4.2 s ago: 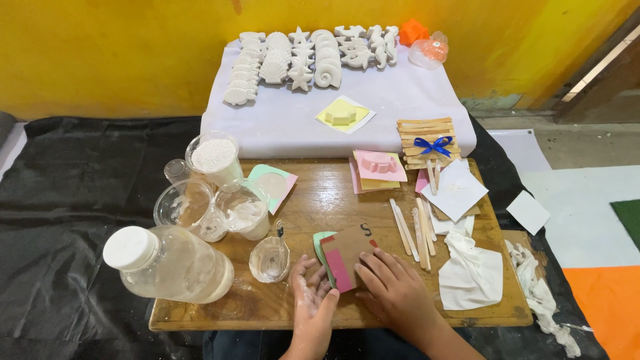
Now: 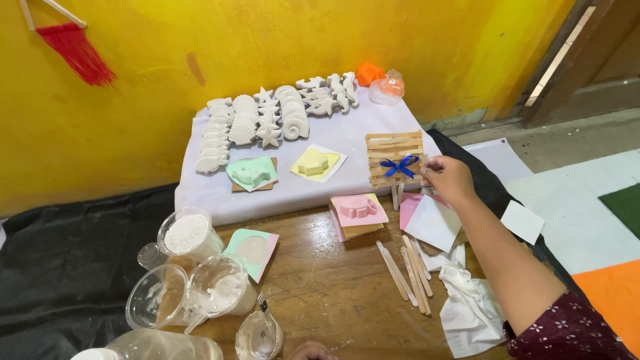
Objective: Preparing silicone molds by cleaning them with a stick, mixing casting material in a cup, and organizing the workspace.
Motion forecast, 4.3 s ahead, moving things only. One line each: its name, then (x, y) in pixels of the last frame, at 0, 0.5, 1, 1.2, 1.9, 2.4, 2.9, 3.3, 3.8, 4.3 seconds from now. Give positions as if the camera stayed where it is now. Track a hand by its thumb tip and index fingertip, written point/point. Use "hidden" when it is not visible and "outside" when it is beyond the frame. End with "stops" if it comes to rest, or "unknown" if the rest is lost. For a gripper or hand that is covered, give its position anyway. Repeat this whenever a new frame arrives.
pink silicone mold: (358, 209) (358, 209) (358, 209) (359, 213) (364, 256) (378, 341) (356, 222) (342, 216) (351, 216) (351, 216)
green and pink mold filled with plaster: (250, 252) (250, 252) (250, 252) (250, 252) (250, 252) (250, 252) (250, 252) (250, 252) (247, 253) (282, 238)
right hand: (423, 173)/(424, 165) (423, 179)/(425, 170) (374, 182)/(375, 188) (363, 198)/(361, 200) (370, 269)/(354, 245) (393, 344)/(380, 328) (360, 232)/(354, 210) (345, 211)/(347, 200) (273, 233)/(270, 235) (314, 212)/(304, 219)

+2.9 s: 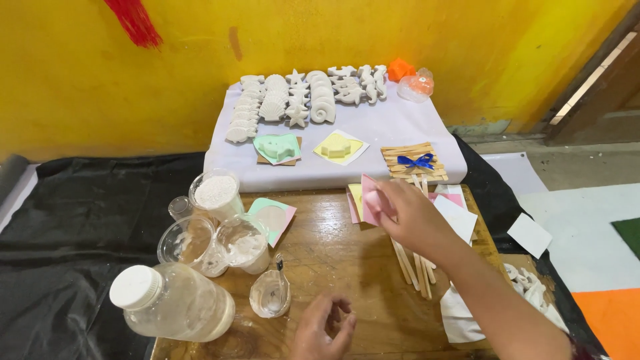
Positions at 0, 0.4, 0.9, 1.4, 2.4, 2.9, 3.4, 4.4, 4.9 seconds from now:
popsicle stick fan with blue bow: (414, 162) (414, 162) (414, 162) (414, 162) (408, 162) (383, 133) (340, 165) (305, 174) (310, 171)
pink silicone mold: (372, 201) (357, 197) (370, 197) stops
green and pink mold filled with plaster: (271, 218) (271, 218) (266, 217) (299, 206) (293, 208) stops
left hand: (352, 316)/(350, 310) (339, 321)/(336, 313) (333, 317)/(333, 313) (334, 317)/(332, 312) (343, 303)/(340, 274) (328, 239)/(325, 221) (323, 245)/(319, 227) (320, 257)/(309, 230) (316, 258)/(309, 230)
right hand: (375, 210)/(372, 190) (361, 193)/(364, 183) (291, 204)/(287, 206) (331, 191)/(320, 196) (419, 180)/(435, 190) (416, 152)/(410, 136) (364, 138)/(346, 144) (337, 137)/(326, 147) (347, 139)/(335, 146)

